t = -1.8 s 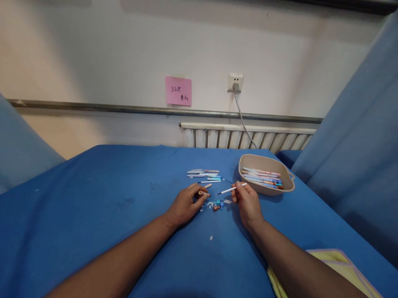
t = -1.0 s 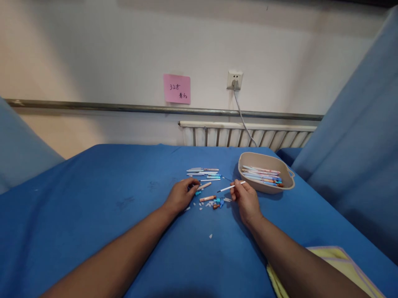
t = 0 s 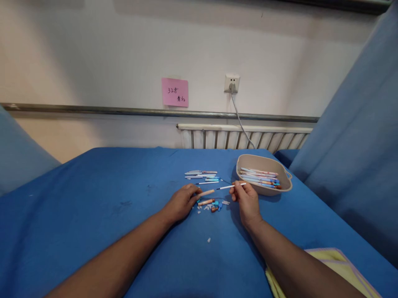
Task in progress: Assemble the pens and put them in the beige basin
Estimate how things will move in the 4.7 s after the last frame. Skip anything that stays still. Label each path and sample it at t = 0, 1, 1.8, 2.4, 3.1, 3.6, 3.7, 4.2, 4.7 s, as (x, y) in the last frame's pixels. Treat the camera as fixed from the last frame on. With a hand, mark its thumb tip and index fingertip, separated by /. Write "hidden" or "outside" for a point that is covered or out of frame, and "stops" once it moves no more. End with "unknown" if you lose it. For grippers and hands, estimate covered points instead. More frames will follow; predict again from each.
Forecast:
peach pen barrel: (206, 193) (214, 212) (205, 216) (193, 198) (185, 195) (188, 198) (189, 198) (199, 199) (200, 200)
white pen refill: (231, 186) (222, 194) (216, 201) (195, 181) (190, 178) (195, 180) (197, 181) (207, 195) (208, 198)
orange pen upper section: (206, 202) (206, 202) (206, 202) (206, 202) (206, 202) (207, 208) (210, 201) (218, 193) (218, 195)
left hand: (201, 196)/(204, 196) (215, 218)/(217, 219) (214, 207)/(217, 210) (198, 187)/(199, 187) (190, 184)/(193, 184) (196, 186)/(198, 187) (197, 187)/(199, 188) (204, 200)/(208, 201) (205, 202)/(208, 205)
right hand: (237, 182)/(233, 185) (225, 190)/(221, 186) (219, 196)/(217, 194) (224, 198)/(222, 199) (217, 205)/(212, 198) (208, 210)/(206, 211) (212, 202)/(209, 204) (222, 195)/(217, 195) (222, 196)/(217, 197)

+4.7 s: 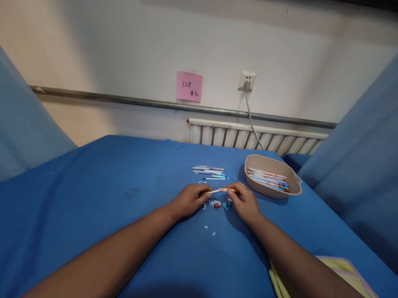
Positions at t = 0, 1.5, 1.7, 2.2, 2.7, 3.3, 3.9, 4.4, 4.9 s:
peach pen barrel: (208, 193) (212, 202) (212, 202) (213, 204) (213, 203) (212, 203) (216, 196) (203, 181) hidden
orange pen upper section: (225, 190) (224, 201) (225, 201) (219, 205) (224, 204) (224, 203) (225, 194) (209, 173) hidden
left hand: (213, 195)/(215, 198) (218, 206)/(222, 199) (218, 206)/(222, 197) (218, 207)/(223, 197) (218, 207)/(223, 197) (218, 207)/(224, 196) (220, 199)/(221, 204) (207, 181)/(210, 182) unknown
right hand: (229, 191)/(225, 192) (219, 201)/(220, 204) (219, 202)/(220, 204) (219, 201)/(221, 209) (217, 205)/(219, 203) (218, 204)/(219, 207) (219, 197)/(220, 198) (232, 188)/(232, 191) (221, 204)/(219, 202)

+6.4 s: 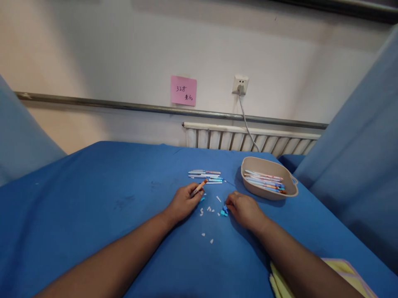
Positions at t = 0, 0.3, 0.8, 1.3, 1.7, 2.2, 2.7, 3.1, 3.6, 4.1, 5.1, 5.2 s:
peach pen barrel: (197, 190) (199, 194) (203, 196) (207, 199) (208, 201) (210, 202) (209, 199) (208, 197) (206, 197) (206, 199) (209, 202) (209, 202)
orange pen upper section: (203, 184) (207, 189) (210, 193) (213, 199) (214, 200) (216, 200) (214, 197) (213, 195) (211, 196) (212, 197) (214, 200) (214, 199)
brown pen topper: (228, 205) (228, 206) hidden hidden hidden hidden hidden hidden (224, 195) (223, 195) (220, 198) (221, 198)
small white pen plunger: hidden hidden (225, 197) (221, 199) (221, 199) (220, 199) (220, 195) (218, 193) (217, 194) (218, 195) hidden hidden
left hand: (204, 193)/(202, 197) (206, 198)/(207, 198) (208, 199)/(206, 204) (212, 202)/(209, 207) (212, 203)/(209, 209) (214, 202)/(211, 212) (212, 200)/(208, 211) (211, 199)/(208, 210) (209, 198)/(205, 209) (210, 199)/(207, 209) (213, 203)/(210, 213) (213, 202)/(210, 213)
right hand: (229, 206)/(227, 206) (230, 205)/(228, 206) (227, 201)/(226, 200) (226, 198)/(221, 199) (226, 198)/(221, 200) (224, 198)/(219, 202) (230, 192)/(228, 192) (226, 199)/(225, 191) (227, 191)/(223, 190) (225, 192)/(220, 194) (224, 193)/(218, 200) (230, 189)/(218, 195)

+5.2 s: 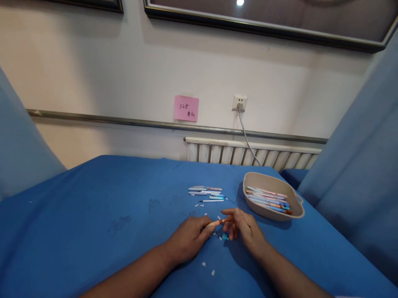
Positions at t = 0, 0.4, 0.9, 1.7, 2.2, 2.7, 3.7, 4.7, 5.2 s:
peach pen barrel: (213, 224) (213, 221) (213, 219) (265, 184) (274, 187) hidden hidden hidden hidden
orange pen upper section: (218, 222) (219, 217) (218, 215) (272, 184) (280, 188) hidden hidden hidden hidden
brown pen topper: (226, 220) (226, 212) (226, 211) (284, 183) (286, 189) hidden hidden hidden hidden
white pen refill: (211, 201) (211, 201) (211, 201) hidden hidden hidden (216, 201) (223, 211) (230, 209)
left hand: (217, 225)/(214, 237) (216, 221)/(213, 232) (217, 220)/(214, 230) (270, 188)/(264, 188) (272, 189)/(268, 188) (272, 185)/(270, 186) (207, 203)/(207, 203) (214, 211)/(214, 213) (199, 198)/(204, 192)
right hand: (235, 210)/(222, 216) (230, 214)/(225, 212) (244, 203)/(230, 211) (229, 199)/(226, 208) (227, 204)/(223, 205) unknown

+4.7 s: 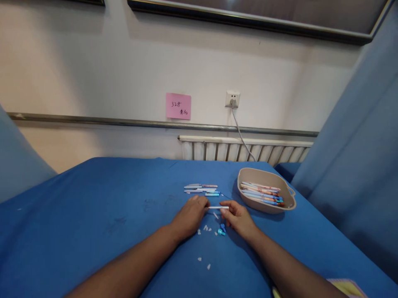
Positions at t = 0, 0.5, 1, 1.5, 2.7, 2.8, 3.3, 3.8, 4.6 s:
white pen refill: (217, 208) (223, 206) (224, 203) (225, 203) (227, 208) (228, 205) (222, 211) (215, 199) (197, 186)
pale blue pen barrel: (195, 191) (195, 191) (198, 196) (206, 202) (220, 212) (219, 210) (219, 217) (208, 217) (190, 200)
left hand: (209, 209)/(209, 211) (194, 196)/(199, 190) (200, 198)/(202, 197) (209, 203)/(211, 205) (221, 213)/(224, 215) (220, 211)/(223, 213) (224, 211)/(225, 216) (216, 206)/(217, 203) (198, 190)/(197, 187)
right hand: (222, 209)/(220, 209) (226, 203)/(226, 206) (229, 201)/(228, 203) (230, 200)/(229, 202) (226, 207)/(222, 202) (229, 204)/(225, 204) (226, 207)/(217, 206) (227, 207)/(221, 208) (218, 201)/(214, 195)

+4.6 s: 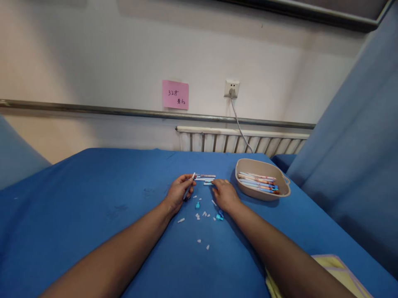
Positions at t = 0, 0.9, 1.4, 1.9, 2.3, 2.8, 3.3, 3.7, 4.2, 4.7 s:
white pen refill: (194, 175) (212, 188) (217, 193) (216, 195) hidden hidden hidden hidden hidden hidden
pale blue pen barrel: (188, 189) (205, 193) (211, 196) (212, 197) (215, 198) (213, 201) (214, 203) stops
blue pen upper section: (210, 184) (228, 195) (228, 193) (225, 193) (228, 197) (227, 199) (222, 203) (220, 207) (225, 206) (225, 207)
left hand: (195, 179)/(195, 177) (211, 193)/(213, 188) (216, 197)/(218, 193) (214, 198)/(220, 196) (215, 200)/(220, 199) (216, 205)/(220, 201) (216, 207)/(220, 199) (216, 210)/(221, 197) stops
right hand: (215, 190)/(211, 184) (228, 193)/(226, 195) (228, 190)/(226, 192) (227, 193)/(223, 196) (226, 195)/(224, 197) (224, 200)/(222, 201) (221, 200)/(222, 209) (220, 203)/(222, 212) (218, 204)/(220, 208) (217, 208)/(220, 210)

